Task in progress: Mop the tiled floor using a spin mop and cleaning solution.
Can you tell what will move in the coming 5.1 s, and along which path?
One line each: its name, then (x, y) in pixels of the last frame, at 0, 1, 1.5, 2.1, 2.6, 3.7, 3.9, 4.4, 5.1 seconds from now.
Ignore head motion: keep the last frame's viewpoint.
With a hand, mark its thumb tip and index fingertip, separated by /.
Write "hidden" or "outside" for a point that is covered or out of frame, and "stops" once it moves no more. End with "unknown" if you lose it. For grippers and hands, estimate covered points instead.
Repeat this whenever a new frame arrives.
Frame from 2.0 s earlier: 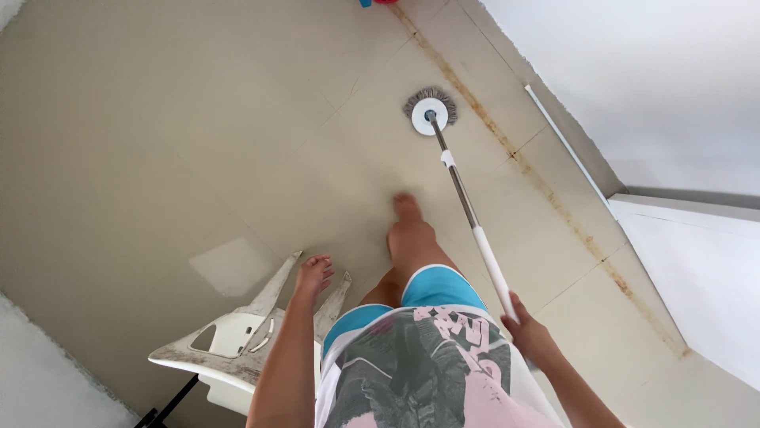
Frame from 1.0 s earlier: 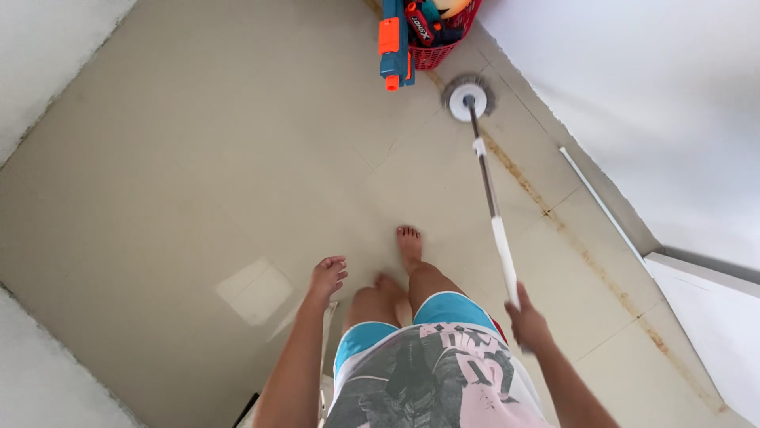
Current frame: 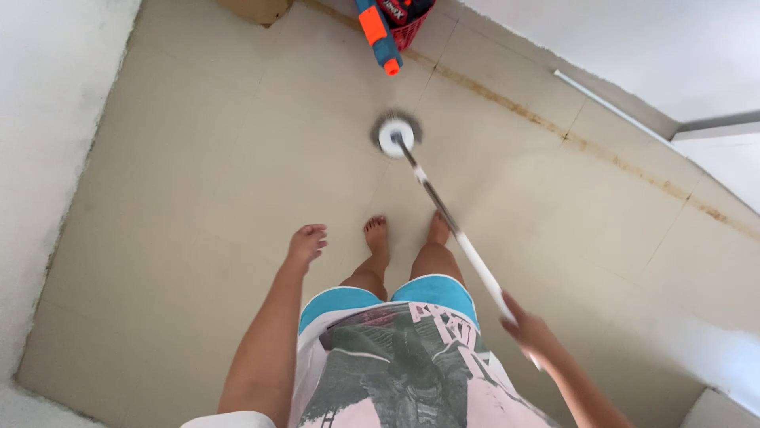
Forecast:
spin mop with white and metal handle: (443, 212) (401, 168) (375, 112) (356, 89) (379, 141) (363, 96) (335, 39) (440, 190) (453, 102)
left hand: (323, 232)/(326, 227) (298, 244)/(301, 240) (285, 271)/(287, 267) (286, 263)/(288, 258) (285, 282)/(288, 278) (286, 243)/(290, 239) (279, 265)/(281, 261) (302, 260)/(304, 256) (300, 263)/(303, 259)
right hand: (502, 316)/(506, 287) (455, 261)/(460, 234) (431, 201)/(434, 173) (399, 173)/(407, 147) (433, 225)/(430, 219) (408, 167)/(406, 170) (364, 115)/(370, 90) (503, 300)/(506, 282) (460, 202)/(472, 185)

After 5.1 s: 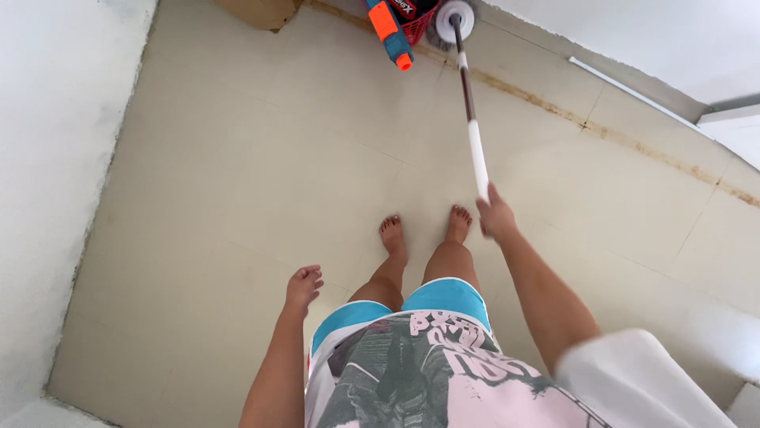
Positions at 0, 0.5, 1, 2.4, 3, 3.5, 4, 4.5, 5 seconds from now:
spin mop with white and metal handle: (469, 101) (442, 203) (341, 118) (393, 129) (320, 7) (308, 93) (295, 78) (224, 51) (170, 17)
left hand: (320, 271)/(322, 267) (320, 268)/(323, 264) (303, 274)/(306, 270) (234, 145)/(239, 143) (184, 133)/(192, 134) (159, 120)/(168, 121) (141, 143)/(150, 142) (148, 145)/(156, 144) (142, 182)/(151, 180)
right hand: (481, 203)/(492, 185) (536, 305)/(535, 280) (425, 188)/(426, 167) (471, 221)/(477, 203) (349, 117)/(366, 101) (320, 204)/(337, 190) (313, 191)/(331, 174) (289, 128)/(303, 111) (253, 102)/(248, 76)

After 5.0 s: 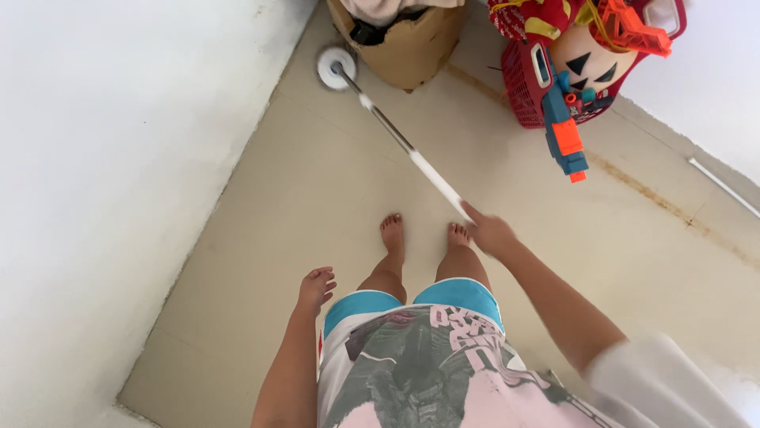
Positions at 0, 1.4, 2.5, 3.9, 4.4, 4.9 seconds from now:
spin mop with white and metal handle: (397, 134) (419, 181) (420, 160) (398, 152) (381, 141) (443, 199)
left hand: (330, 274)/(332, 269) (327, 257)/(330, 252) (329, 261)/(331, 257) (334, 285)/(337, 281) (325, 269)/(328, 265) (329, 276)/(332, 274)
right hand: (469, 228)/(464, 201) (515, 263)/(508, 234) (489, 254)/(490, 229) (473, 254)/(470, 224) (444, 228)/(447, 204) (521, 306)/(527, 285)

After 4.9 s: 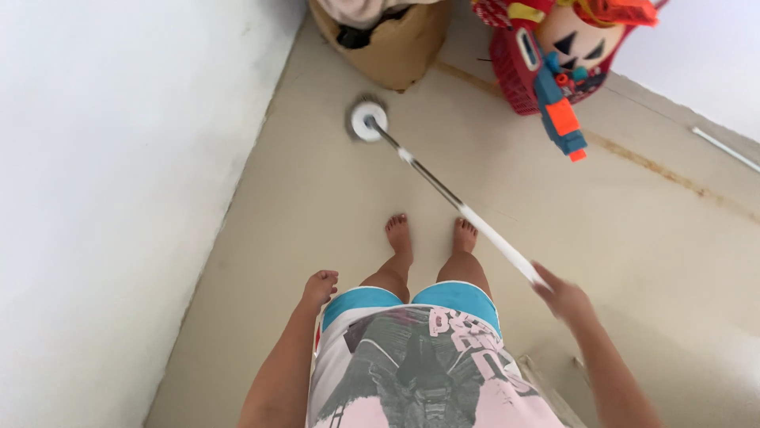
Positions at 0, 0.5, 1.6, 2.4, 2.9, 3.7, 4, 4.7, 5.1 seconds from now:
spin mop with white and metal handle: (442, 188) (486, 175) (555, 240) (577, 334) (723, 210) (688, 261) (721, 255) (671, 313) (644, 335)
left hand: (337, 277)/(339, 274) (363, 234)/(365, 231) (393, 231)/(394, 229) (479, 233)/(477, 231) (508, 245)/(506, 243) (538, 252)/(535, 250) (508, 254)/(505, 252) (521, 252)/(519, 251) (514, 250)/(511, 249)
right hand: (531, 286)/(535, 266) (506, 290)/(518, 273) (518, 349)/(536, 340) outside (670, 306)/(684, 297) (646, 368)/(658, 357) (682, 361)/(687, 349) outside/(635, 425) outside

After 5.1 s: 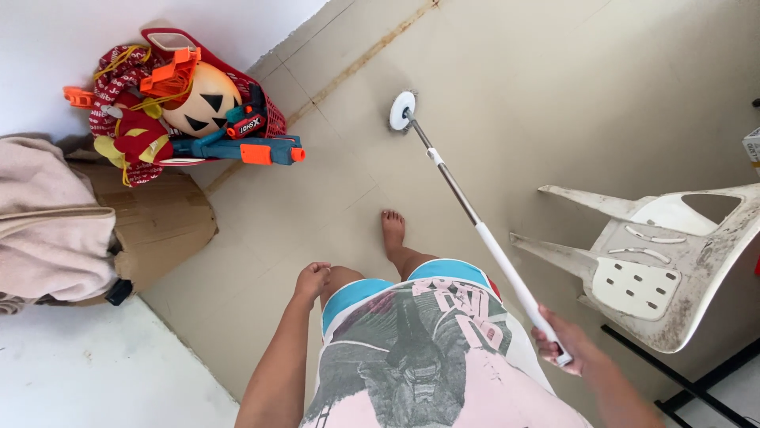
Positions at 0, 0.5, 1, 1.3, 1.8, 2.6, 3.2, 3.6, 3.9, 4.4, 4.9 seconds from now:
spin mop with white and metal handle: (461, 196) (461, 199) (454, 193) (448, 186) (410, 150) (347, 181) (329, 203) (404, 128) (400, 129) (361, 181) (434, 166)
left hand: (329, 268)/(332, 265) (324, 261)/(327, 256) (326, 267)/(329, 262) (327, 266)/(330, 262) (375, 248)/(380, 242) (296, 275)/(294, 250) (267, 304)/(266, 280) (352, 212)/(351, 187) (333, 213)/(332, 190) (286, 266)/(286, 241) (402, 238)/(399, 236)
right hand: (540, 305)/(531, 305) (533, 309)/(521, 307) (524, 303)/(517, 321) (515, 288)/(505, 286) (440, 252)/(437, 237) (447, 224)/(446, 206) (458, 224)/(459, 208) (468, 234)/(470, 219) (480, 239)/(481, 225) (454, 238)/(454, 225) (440, 250)/(436, 249)

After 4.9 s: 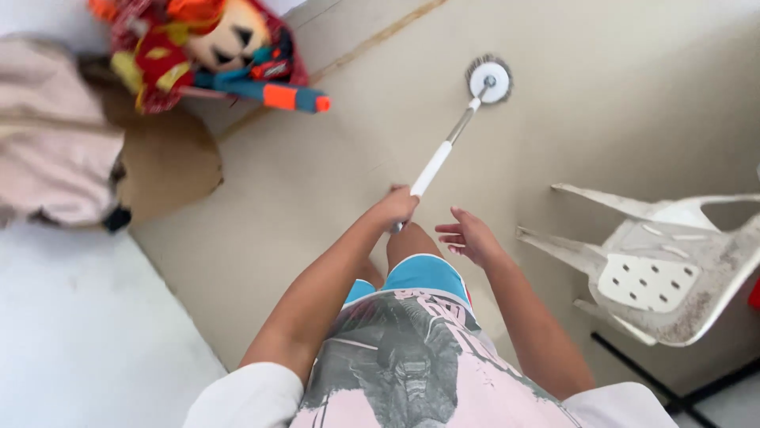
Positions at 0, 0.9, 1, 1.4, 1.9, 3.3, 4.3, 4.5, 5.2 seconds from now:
spin mop with white and metal handle: (457, 128) (240, 385) (239, 390) (276, 374) (191, 350) (297, 323) (280, 303) (205, 298) (338, 325)
left hand: (414, 199)/(410, 198) outside/(311, 422) outside/(310, 422) (363, 410)/(356, 405) (261, 353)/(255, 355) (386, 364)/(371, 364) (369, 338)/(354, 342) (288, 310)/(280, 314) (441, 348)/(425, 355)
right hand: (454, 211)/(448, 213) (298, 280)/(297, 268) (279, 271)/(284, 263) (264, 202)/(276, 204) (297, 180)/(305, 178) (311, 193)/(319, 188) (296, 199)/(301, 195) (311, 187)/(316, 184) (300, 197)/(305, 193)

